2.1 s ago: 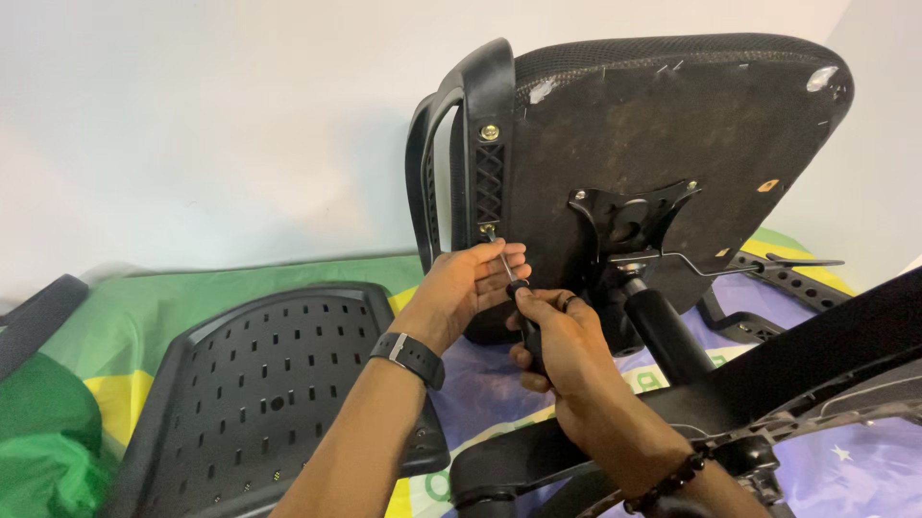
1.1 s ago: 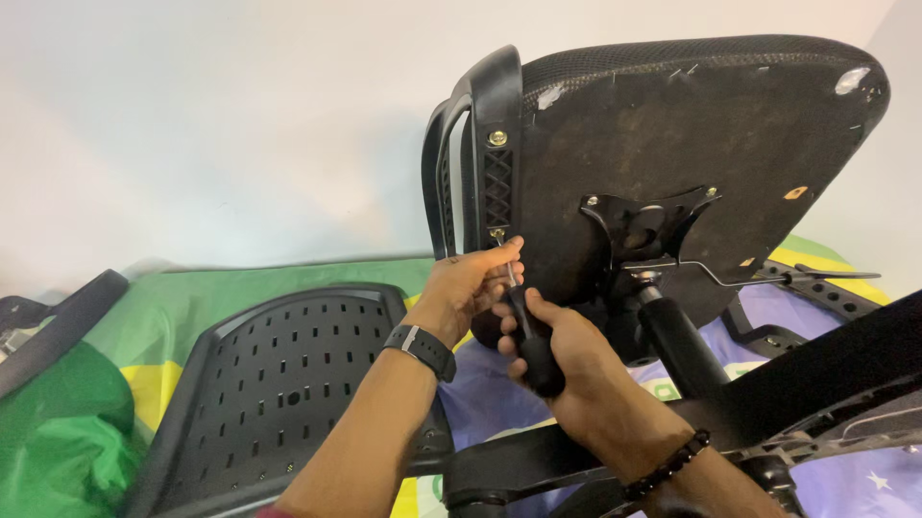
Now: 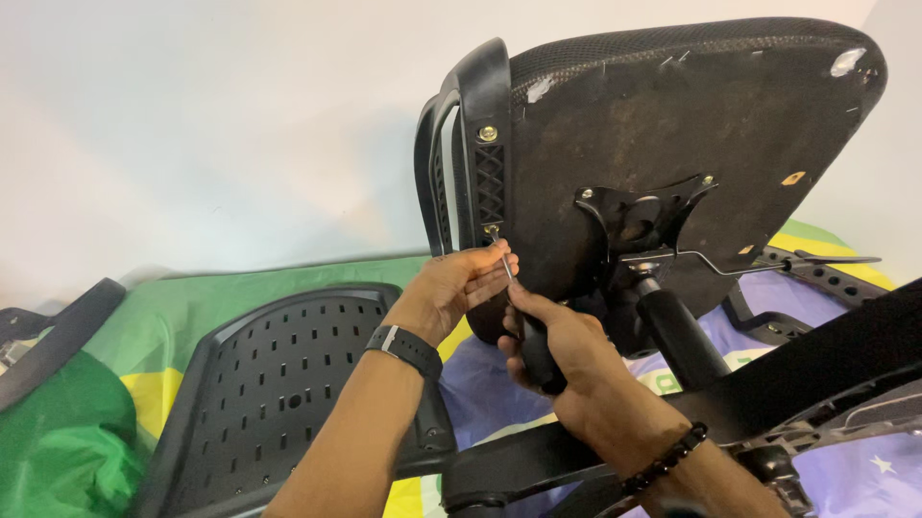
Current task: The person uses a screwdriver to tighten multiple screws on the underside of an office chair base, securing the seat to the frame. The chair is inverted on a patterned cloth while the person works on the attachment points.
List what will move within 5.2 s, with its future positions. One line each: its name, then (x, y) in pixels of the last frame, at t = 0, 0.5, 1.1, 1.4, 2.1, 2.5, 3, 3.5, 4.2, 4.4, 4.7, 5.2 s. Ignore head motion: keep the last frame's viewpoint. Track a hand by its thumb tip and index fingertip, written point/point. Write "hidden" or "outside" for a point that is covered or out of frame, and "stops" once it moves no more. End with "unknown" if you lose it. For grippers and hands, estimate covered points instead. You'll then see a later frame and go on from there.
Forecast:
left hand: (497, 245)/(505, 251) (501, 241)/(501, 253) (504, 247)/(513, 255) (509, 242)/(511, 259) (506, 237)/(516, 261) (496, 244)/(526, 259) (494, 251)/(528, 260) (495, 237)/(520, 255) (499, 237)/(514, 248) stops
right hand: (521, 289)/(514, 322) (511, 288)/(511, 313) (512, 288)/(512, 317) (527, 291)/(496, 316) (534, 290)/(509, 317) (510, 288)/(508, 322) (503, 313)/(514, 321) (516, 301)/(532, 309) (522, 291)/(532, 306) (523, 293)/(532, 309) (537, 278)/(518, 303) (525, 293)/(525, 313)

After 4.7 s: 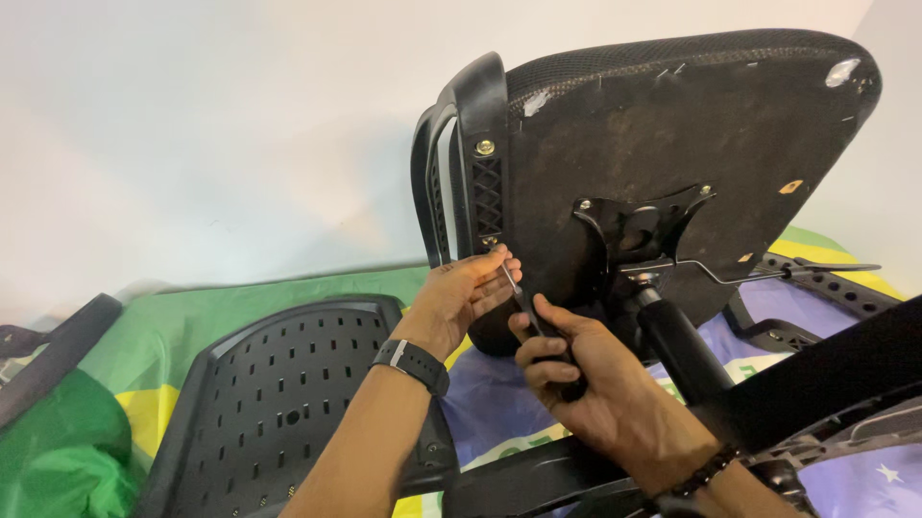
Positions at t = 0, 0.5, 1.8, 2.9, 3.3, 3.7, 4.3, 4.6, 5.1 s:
left hand: (498, 248)/(506, 258) (502, 249)/(508, 257) (504, 250)/(499, 263) (508, 246)/(502, 258) (502, 240)/(512, 261) (486, 252)/(478, 262) (512, 272)/(465, 202) (509, 268)/(464, 214) (503, 267)/(455, 202)
right hand: (537, 289)/(518, 314) (524, 304)/(526, 325) (514, 303)/(504, 331) (527, 305)/(506, 334) (528, 290)/(504, 313) (525, 299)/(501, 335) (532, 300)/(510, 338) (537, 289)/(519, 314) (540, 288)/(515, 307)

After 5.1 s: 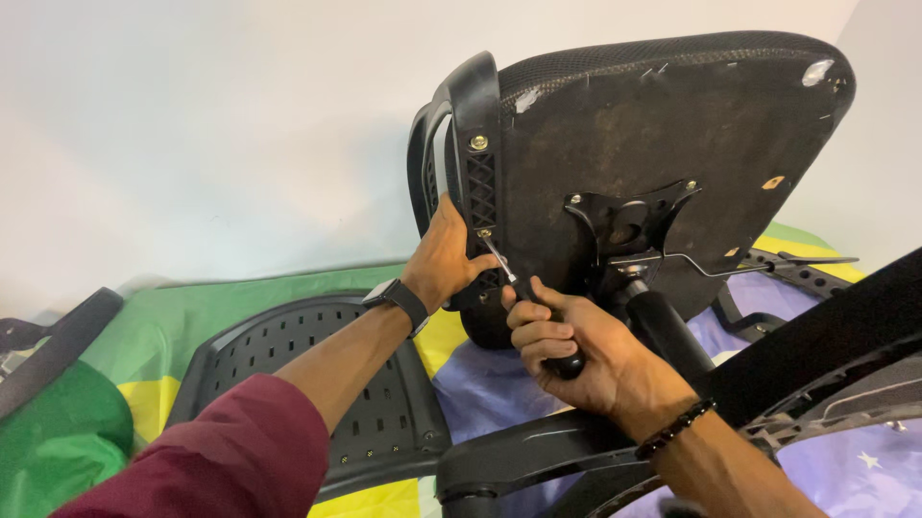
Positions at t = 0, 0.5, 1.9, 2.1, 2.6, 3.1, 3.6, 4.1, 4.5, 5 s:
black-handled screwdriver: (529, 299) (606, 354) (696, 510) (686, 499) (687, 507) (720, 489) (741, 515) outside (752, 442) (617, 320)
brass screw: (484, 233) (564, 238) stops
brass screw: hidden hidden hidden hidden hidden hidden outside (626, 302) (548, 317) (529, 309)
left hand: (500, 261)/(454, 199) (512, 258)/(443, 187) (587, 457)/(581, 430) (555, 458)/(557, 428) (566, 490)/(573, 479) (684, 504)/(686, 491) outside (652, 325)/(618, 307) (560, 330)/(545, 323) (529, 324)/(526, 316)
right hand: (535, 278)/(512, 295) (613, 318)/(576, 367) (661, 494)/outside (664, 495)/outside (666, 500)/outside (691, 492)/(686, 506) outside outside (716, 481)/(705, 478) (608, 342)/(619, 357)

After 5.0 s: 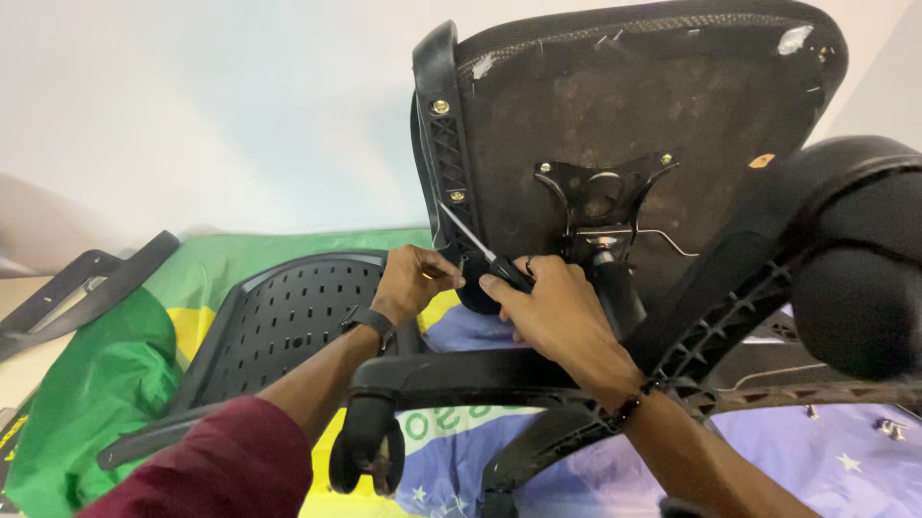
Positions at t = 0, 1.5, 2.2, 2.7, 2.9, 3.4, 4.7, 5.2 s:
black-handled screwdriver: (501, 266) (494, 290) (502, 303) (497, 316) (496, 323) (489, 326) (466, 337) (468, 334)
left hand: (460, 281)/(458, 273) (454, 275)/(455, 273) (455, 274)/(433, 208) (460, 284)/(440, 205) (441, 284)/(417, 239) (436, 282)/(454, 265) (451, 280)/(464, 282) (455, 288)/(473, 291)
right hand: (488, 284)/(506, 300) (481, 306)/(502, 320) (494, 312)/(512, 338) (489, 317)/(501, 346) (490, 336)/(499, 364) (479, 335)/(502, 360) (459, 351)/(480, 354) (459, 348)/(481, 355)

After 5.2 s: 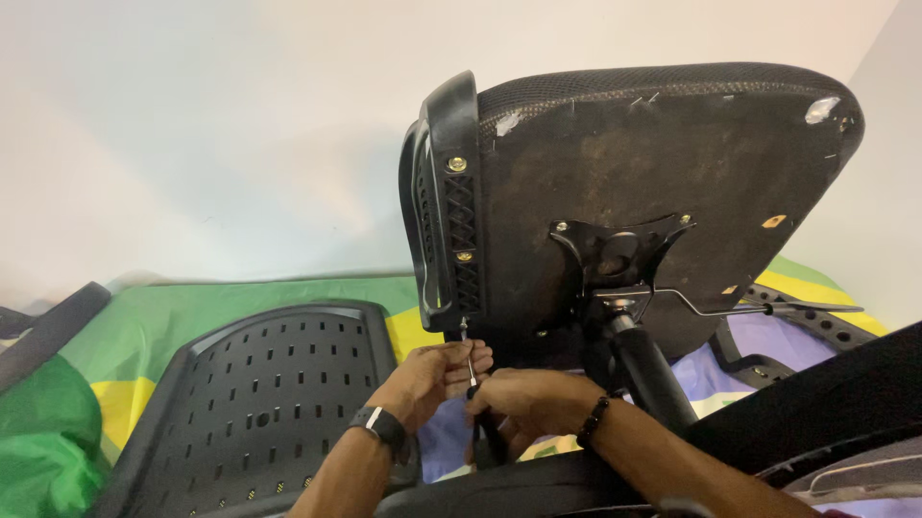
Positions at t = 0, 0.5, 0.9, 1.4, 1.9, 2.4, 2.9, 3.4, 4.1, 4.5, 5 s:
right hand: (468, 414)/(489, 419) (463, 416)/(472, 427) (455, 406)/(475, 408) (461, 392)/(463, 417) (455, 414)/(478, 426) (463, 412)/(488, 399) (448, 406)/(475, 401) (453, 410)/(461, 429) (453, 394)/(468, 414) (459, 412)/(477, 413) (463, 407)/(483, 409)

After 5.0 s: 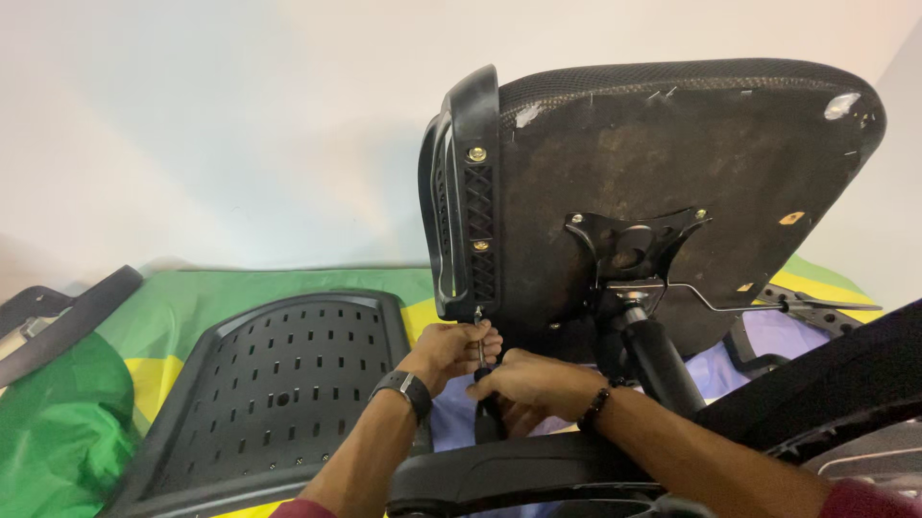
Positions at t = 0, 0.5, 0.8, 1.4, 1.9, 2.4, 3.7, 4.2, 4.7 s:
left hand: (484, 323)/(494, 333) (476, 320)/(498, 331) (476, 320)/(495, 327) (480, 317)/(492, 324) (477, 320)/(487, 322) (484, 317)/(491, 323) (491, 316)/(496, 323) (489, 319)/(478, 330) (482, 321)/(469, 247)
right hand: (477, 390)/(495, 394) (471, 378)/(487, 395) (477, 378)/(484, 398) (474, 381)/(494, 385) (482, 352)/(490, 392) (480, 379)/(474, 404) (497, 382)/(473, 401) (495, 383)/(481, 404) (481, 392)/(470, 408)

